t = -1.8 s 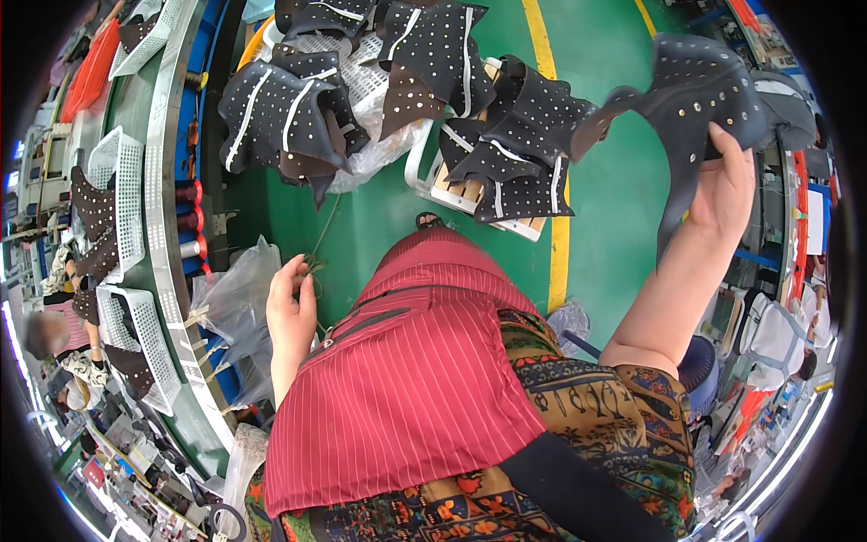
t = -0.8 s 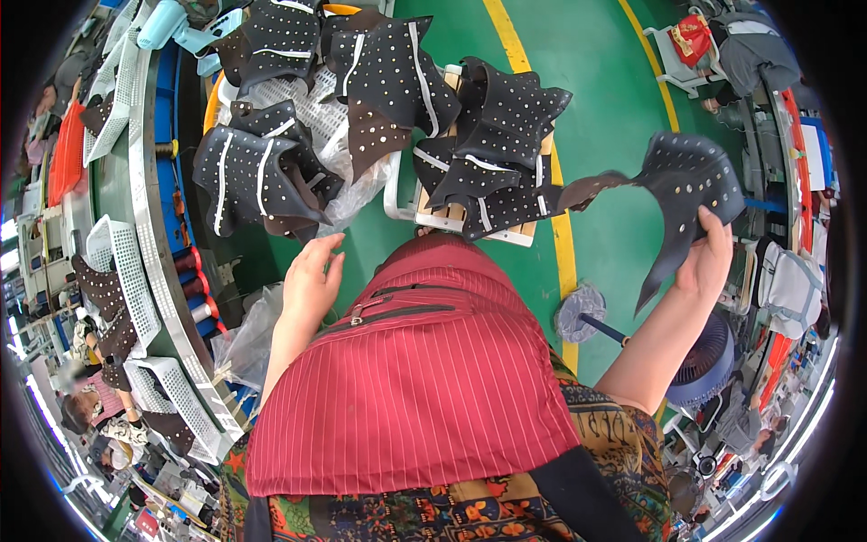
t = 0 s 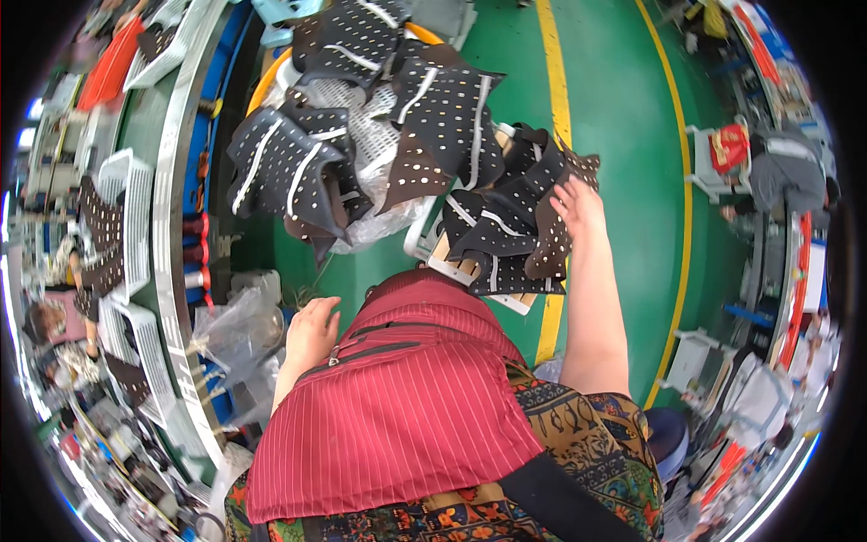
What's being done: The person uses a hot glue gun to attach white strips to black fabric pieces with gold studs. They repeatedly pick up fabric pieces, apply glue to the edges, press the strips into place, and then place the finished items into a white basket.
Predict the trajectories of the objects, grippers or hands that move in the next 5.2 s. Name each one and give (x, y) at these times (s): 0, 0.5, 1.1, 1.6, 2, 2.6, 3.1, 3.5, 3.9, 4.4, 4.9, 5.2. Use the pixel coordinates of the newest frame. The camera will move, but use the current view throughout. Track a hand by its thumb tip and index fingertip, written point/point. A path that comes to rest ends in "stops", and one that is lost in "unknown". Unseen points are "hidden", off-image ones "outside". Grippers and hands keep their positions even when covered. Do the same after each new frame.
black studded fabric piece: (558, 203) (552, 184) hidden hidden hidden hidden hidden hidden hidden hidden hidden hidden
black studded fabric piece: hidden hidden outside outside outside outside outside outside outside (380, 535) stops
black glue gun: hidden hidden (297, 521) (297, 521) (297, 521) (297, 521) (297, 521) (297, 521) (297, 521) (297, 521) (297, 521) (286, 498)
left hand: (337, 317)/(337, 302) (319, 340)/(313, 327) (271, 461)/(262, 463) (396, 536)/outside (427, 536)/outside outside (406, 541)/(401, 534) outside outside outside (409, 541)/outside (409, 541)/outside
right hand: (573, 175)/(573, 179) (489, 173)/(485, 185) (254, 305)/(252, 303) (225, 391)/(226, 390) (243, 444)/(245, 443) (311, 502)/(312, 501) (393, 540)/(402, 530) (395, 537)/(400, 540) outside (357, 527)/(348, 530) (314, 512)/(305, 523) (282, 491)/(274, 484)

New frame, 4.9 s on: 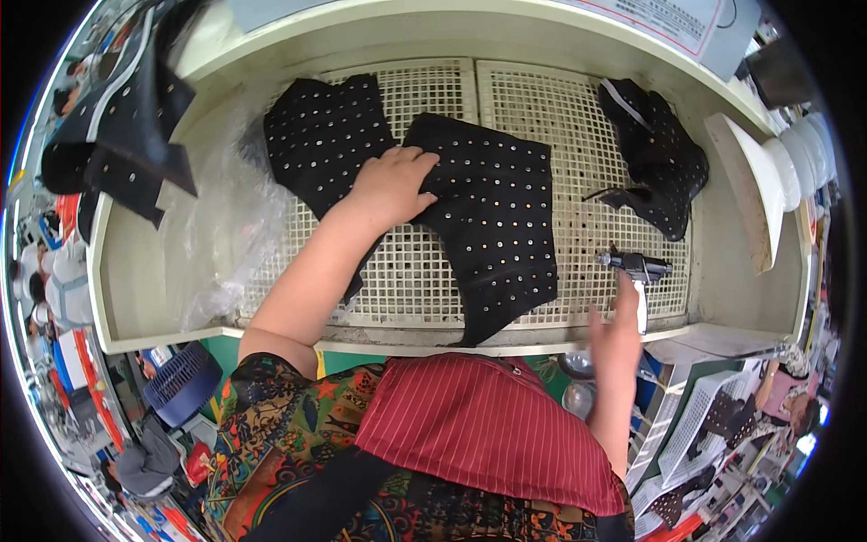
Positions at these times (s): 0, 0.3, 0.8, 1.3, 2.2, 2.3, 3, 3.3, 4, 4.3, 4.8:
black studded fabric piece: (488, 217) (488, 210) (491, 207) (487, 210) (487, 214) (487, 215) (487, 220) (487, 218) (488, 219) (492, 237) (486, 226)
black glue gun: (635, 272) (636, 268) (653, 268) (521, 121) (623, 205) (620, 224) (626, 331) (636, 317) (643, 246) (621, 296) (581, 311)
left hand: (428, 193)/(431, 156) (430, 181)/(428, 147) (428, 187)/(428, 159) (432, 190)/(432, 162) (457, 294)/(443, 274) (466, 310)/(449, 296) (477, 322)/(446, 309) (471, 324)/(445, 310) (447, 311)/(441, 295) (466, 340)/(463, 326) (436, 322)/(433, 309)
right hand: (594, 308)/(622, 274) (632, 299)/(640, 293) (642, 304)/(630, 268) (513, 167)/(520, 143) (610, 246)/(621, 217) (609, 267)/(620, 237) (621, 362)/(630, 337) (631, 352)/(635, 324) (632, 294)/(637, 259) (611, 337)/(612, 316) (581, 353)/(573, 322)

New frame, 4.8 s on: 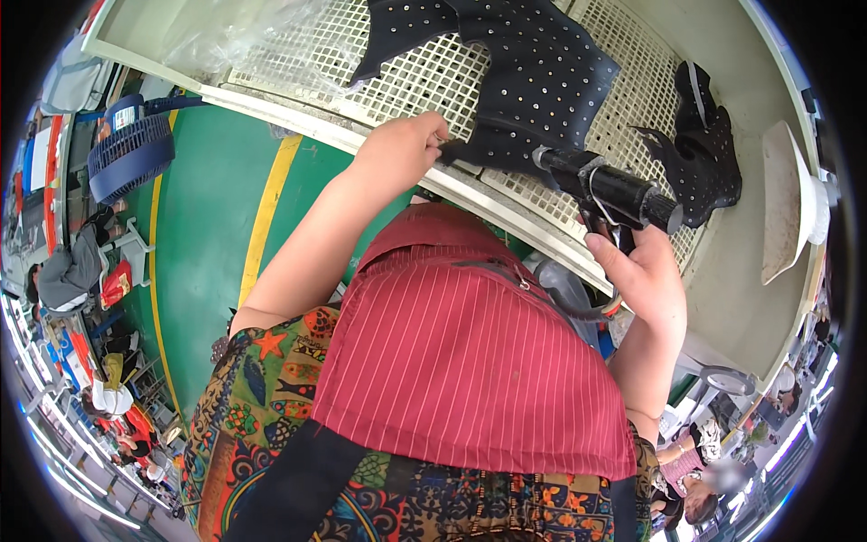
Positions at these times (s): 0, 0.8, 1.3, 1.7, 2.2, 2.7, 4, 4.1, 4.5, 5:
black studded fabric piece: (535, 84) (540, 88) (539, 75) (539, 76) (531, 77) (596, 114) (568, 455) (524, 469) (471, 494) (445, 494)
black glue gun: (608, 192) (637, 208) (575, 180) (603, 189) (654, 228) stops
left hand: (435, 152)/(438, 137) (508, 86)/(505, 75) (509, 81)/(499, 67) (512, 83)/(502, 70) (512, 93)/(498, 88) (578, 52)/(597, 58) (585, 215)/(586, 215) (582, 293)/(582, 291) (547, 380)/(546, 378) (526, 409)/(529, 408)
right hand: (590, 239)/(592, 205) (612, 252)/(617, 214) (563, 228)/(569, 197) (589, 233)/(592, 205) (634, 257)/(637, 239) (657, 249)/(639, 234) (561, 498)/(602, 486) (526, 505)/(557, 497) (472, 509)/(496, 507) (440, 507)/(459, 510)

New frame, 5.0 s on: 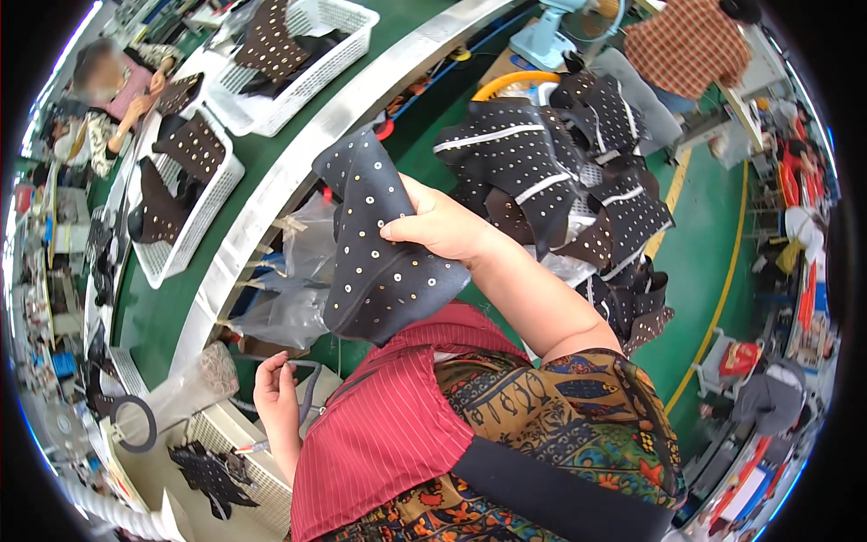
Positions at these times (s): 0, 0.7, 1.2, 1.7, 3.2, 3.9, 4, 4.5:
black studded fabric piece: (379, 247) (465, 283) (455, 295) (514, 320) (605, 232) (606, 231) (608, 228) hidden
left hand: (286, 367)/(284, 355) (322, 341)/(322, 327) (306, 345)/(303, 344) (331, 350)/(332, 337) (414, 351)/(411, 341) (407, 353)/(404, 343) (398, 361)/(393, 351) (314, 418)/(312, 420)
right hand: (386, 232)/(358, 187) (480, 292)/(474, 233) (476, 303)/(470, 241) (538, 352)/(538, 288) (627, 270)/(628, 251) (638, 258)/(648, 250) (642, 247)/(647, 239) (478, 235)/(475, 238)

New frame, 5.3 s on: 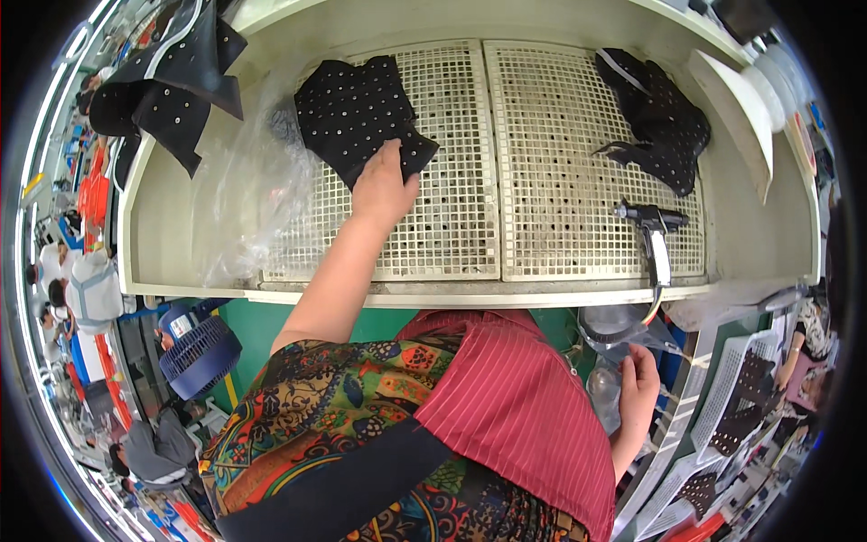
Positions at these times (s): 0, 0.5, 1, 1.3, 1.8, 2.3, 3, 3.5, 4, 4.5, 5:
black studded fabric piece: (356, 115) (365, 121) (357, 114) (370, 139) (418, 150) (500, 144) (505, 159) (477, 155) (457, 148) (496, 162) (503, 169)
black glue gun: (652, 226) (652, 226) (652, 226) (652, 226) (652, 226) (652, 226) (653, 229) (586, 115) (552, 89) (625, 122) (629, 188)
left hand: (408, 175)/(393, 142) (381, 164)/(383, 163) (343, 142)/(348, 133) (414, 219)/(423, 205) (465, 265)/(476, 257) (536, 268)/(550, 236) (425, 138)/(423, 109) (438, 146)/(431, 124) (436, 146)/(427, 117) (492, 268)/(470, 264) (496, 283)/(471, 269)
right hand: (628, 360)/(630, 349) (647, 311)/(648, 296) (600, 273)/(593, 255) (500, 178)/(476, 199) (476, 137)/(471, 107) (606, 165)/(612, 140) (651, 244)/(645, 239) (579, 152)/(581, 139) (545, 122)/(554, 106) (617, 152)/(627, 132) (629, 225)/(638, 208)

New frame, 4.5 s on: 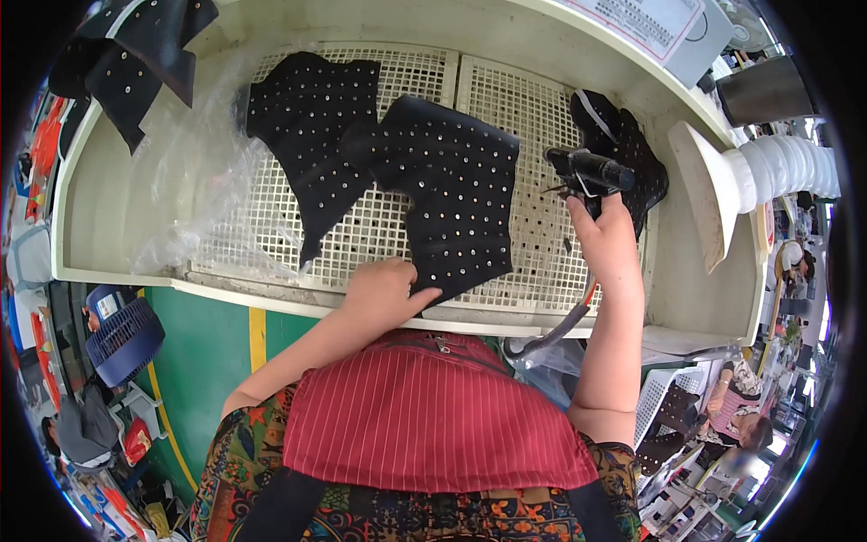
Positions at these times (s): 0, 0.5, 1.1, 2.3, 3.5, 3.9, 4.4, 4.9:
black studded fabric piece: (451, 190) (452, 190) (453, 199) (455, 196) (454, 200) (455, 194) (455, 194) (482, 211)
black glue gun: (591, 173) (582, 246) (588, 295) (560, 308) (574, 307) (588, 277) (582, 302) (593, 284)
left hand: (425, 289)/(404, 281) (427, 304)/(404, 286) (397, 274)/(393, 259) (427, 219)/(418, 205) (442, 222)/(424, 207) (447, 223)/(428, 212) (450, 224)/(434, 209) (445, 187)/(457, 172)
right hand: (575, 201)/(589, 182) (572, 272)/(583, 255) (579, 316)/(584, 293) (558, 329)/(559, 307) (571, 333)/(572, 315) (575, 305)/(583, 284) (571, 330)/(576, 302) (585, 300)/(586, 302)

